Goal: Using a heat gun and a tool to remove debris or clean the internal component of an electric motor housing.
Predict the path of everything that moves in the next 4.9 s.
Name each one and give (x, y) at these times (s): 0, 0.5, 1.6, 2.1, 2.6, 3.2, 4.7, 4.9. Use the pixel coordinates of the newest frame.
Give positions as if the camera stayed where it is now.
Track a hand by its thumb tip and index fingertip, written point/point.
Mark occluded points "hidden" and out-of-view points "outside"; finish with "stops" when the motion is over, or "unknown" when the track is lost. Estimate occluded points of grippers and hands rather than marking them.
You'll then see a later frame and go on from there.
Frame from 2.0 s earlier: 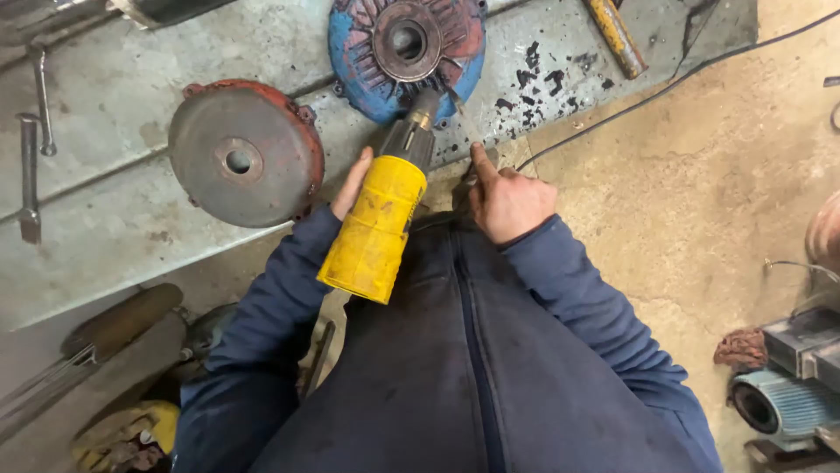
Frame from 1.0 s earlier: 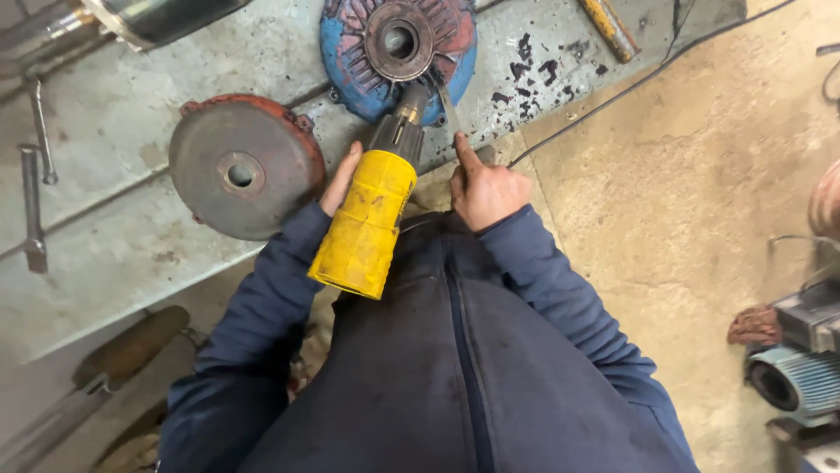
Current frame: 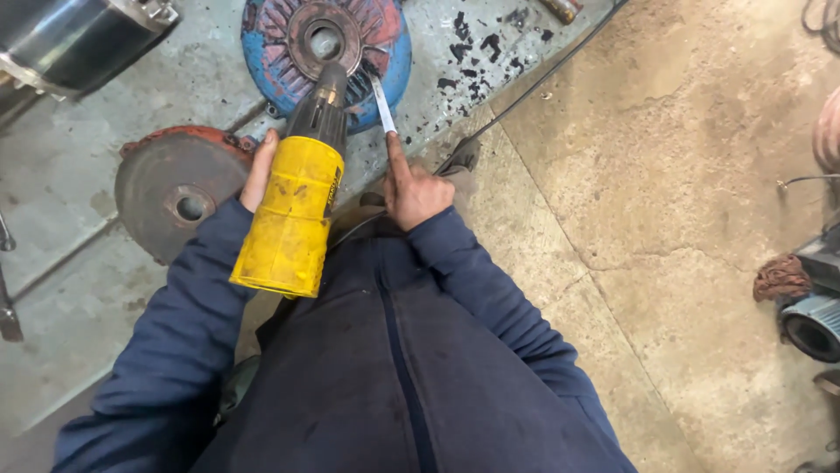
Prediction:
yellow heat gun: (301, 188) (303, 201) (263, 197) (299, 201) (339, 209) (315, 208) (311, 173) (320, 181)
dark-handled scraping knife: (388, 126) (395, 125) (351, 63) outside outside outside (355, 35) (359, 38)
left hand: (271, 130)/(324, 148) (279, 138)/(330, 157) (232, 149)/(295, 177) (266, 162)/(320, 168) (293, 190)/(343, 175) (272, 179)/(328, 176) (277, 126)/(338, 153) (291, 137)/(342, 158)
right hand: (390, 175)/(394, 132) (400, 177)/(400, 129) (378, 88)/(360, 63) outside outside outside (375, 46)/(364, 23) (379, 40)/(370, 22)

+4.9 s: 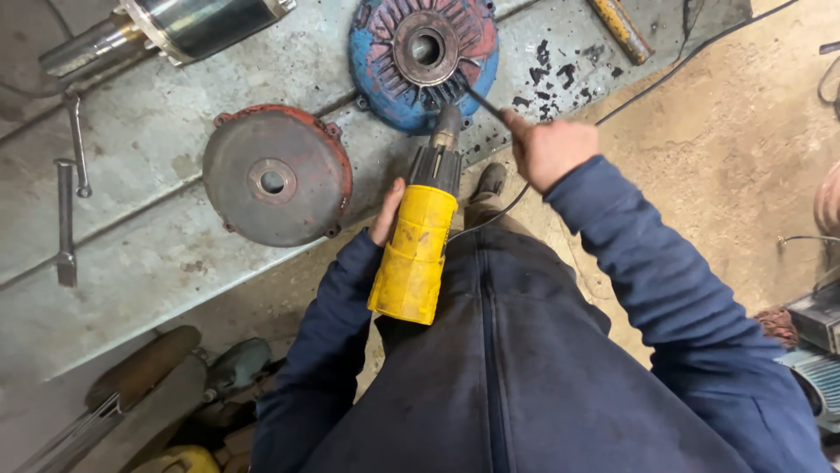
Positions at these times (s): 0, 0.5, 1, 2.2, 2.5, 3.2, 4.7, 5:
yellow heat gun: (421, 225) (421, 218) (414, 219) (420, 218) (423, 222) (422, 223) (438, 235) (431, 238)
dark-handled scraping knife: (499, 114) (511, 119) (511, 117) (512, 106) (503, 110) (519, 115) (529, 91) (502, 98)
left hand: (400, 179)/(443, 204) (400, 173)/(441, 208) (389, 173)/(436, 196) (396, 173)/(437, 206) (402, 174)/(445, 200) (396, 178)/(443, 195) (401, 202)/(447, 200) (397, 202)/(446, 208)
right hand: (521, 125)/(511, 100) (521, 139)/(513, 114) (527, 144)/(519, 118) (523, 127)/(511, 103) (524, 117)/(516, 96) (539, 122)/(521, 108) (543, 106)/(528, 106) (517, 106)/(503, 83)

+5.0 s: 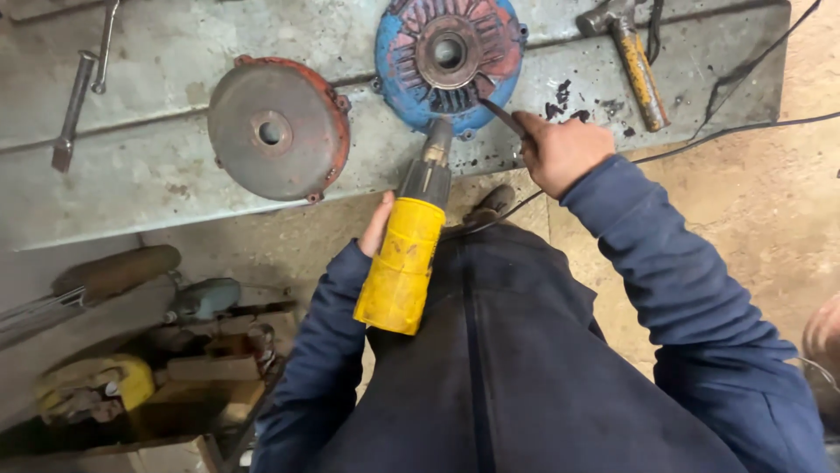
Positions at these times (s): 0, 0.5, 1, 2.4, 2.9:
yellow heat gun: (409, 236) (390, 221) (375, 218) (402, 219) (385, 212)
dark-handled scraping knife: (516, 126) (478, 83) (465, 63) hidden hidden
left hand: (387, 192)/(433, 213) (379, 172)/(412, 198) (367, 167)/(398, 221) (385, 174)/(413, 173) (365, 167)/(399, 181)
right hand: (527, 139)/(521, 113) (493, 95)/(493, 86) (498, 66)/(512, 68) (432, 53)/(437, 49) (423, 56)/(431, 56)

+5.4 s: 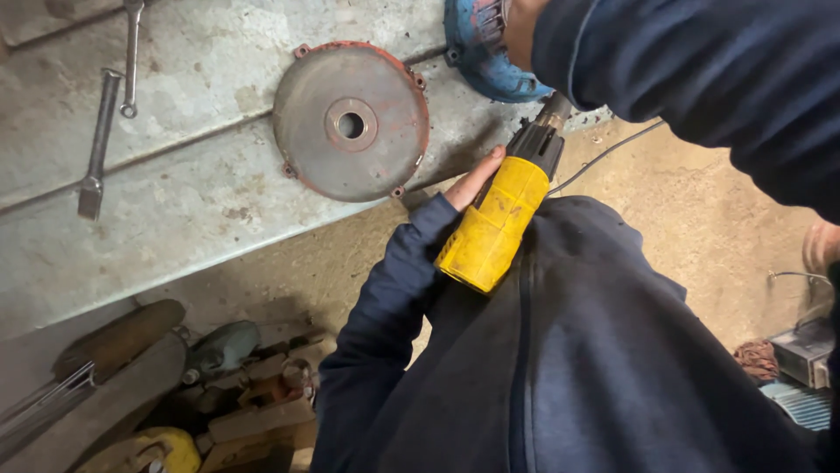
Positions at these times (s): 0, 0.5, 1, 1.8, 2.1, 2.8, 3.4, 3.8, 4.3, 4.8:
yellow heat gun: (507, 200) (506, 201) (495, 195) (528, 222) (570, 227) (587, 207) (617, 203) (665, 167) (687, 160) (705, 161)
dark-handled scraping knife: hidden hidden (560, 49) (629, 33) (635, 13) (669, 46) outside outside outside outside
left hand: (499, 149)/(526, 172) (498, 153)/(525, 171) (484, 147)/(511, 177) (498, 179)/(540, 187) (534, 192)/(580, 193) (557, 165)/(595, 162) (577, 161)/(613, 153) (618, 126)/(659, 115) (637, 119)/(668, 109) (648, 125)/(676, 109)

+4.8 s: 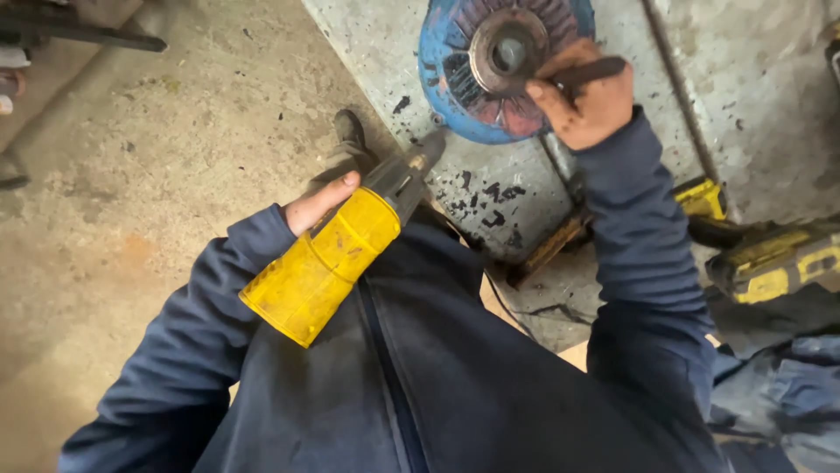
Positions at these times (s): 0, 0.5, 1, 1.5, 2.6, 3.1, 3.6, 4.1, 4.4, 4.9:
dark-handled scraping knife: (564, 79) (553, 104) (561, 99) (548, 103) (507, 171) (556, 191) (540, 189) (528, 188) (543, 162) (589, 126)
left hand: (354, 175)/(390, 194) (366, 176)/(397, 198) (369, 172)/(402, 193) (373, 170)/(403, 195) (381, 171)/(408, 197) (374, 174)/(400, 200) (374, 173)/(404, 194) (373, 173)/(402, 197) (370, 177)/(400, 201) (375, 181)/(401, 212)
right hand: (528, 88)/(550, 79) (522, 104)/(540, 96) (527, 108)/(544, 105) (507, 107)/(523, 106) (498, 172)/(507, 167) (532, 178)/(543, 175) (525, 176)/(540, 172) (516, 171)/(526, 174) (522, 157)/(531, 156) (607, 119)/(589, 115)

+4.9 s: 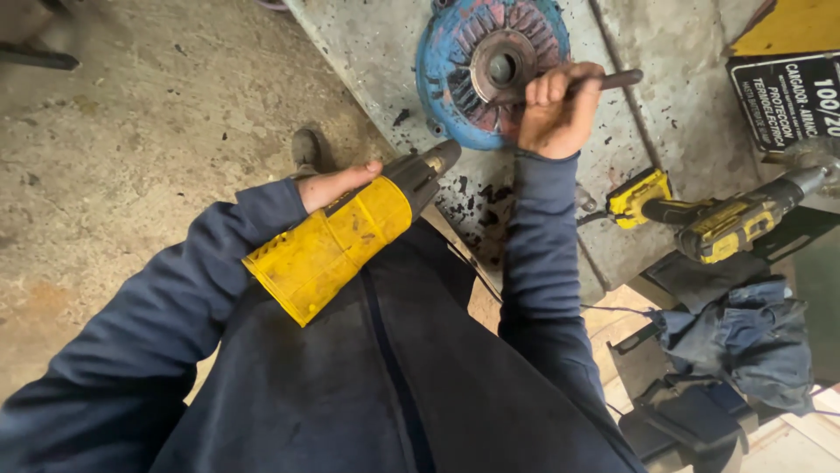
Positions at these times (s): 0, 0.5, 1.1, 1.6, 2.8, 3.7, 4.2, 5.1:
dark-handled scraping knife: (575, 85) (554, 88) (569, 106) (562, 106) (550, 71) (556, 56) (499, 126) (575, 113)
left hand: (375, 164)/(399, 197) (375, 161)/(406, 184) (375, 159)/(400, 187) (373, 157)/(401, 177) (373, 165)/(402, 191) (365, 165)/(399, 191) (371, 172)/(400, 195) (368, 167)/(395, 190)
right hand: (592, 77)/(573, 77) (574, 73)/(542, 95) (613, 98)/(567, 106) (596, 90)/(557, 100) (542, 72)/(538, 90) (601, 45)/(552, 42) (494, 133)/(496, 138) (638, 134)/(582, 117)

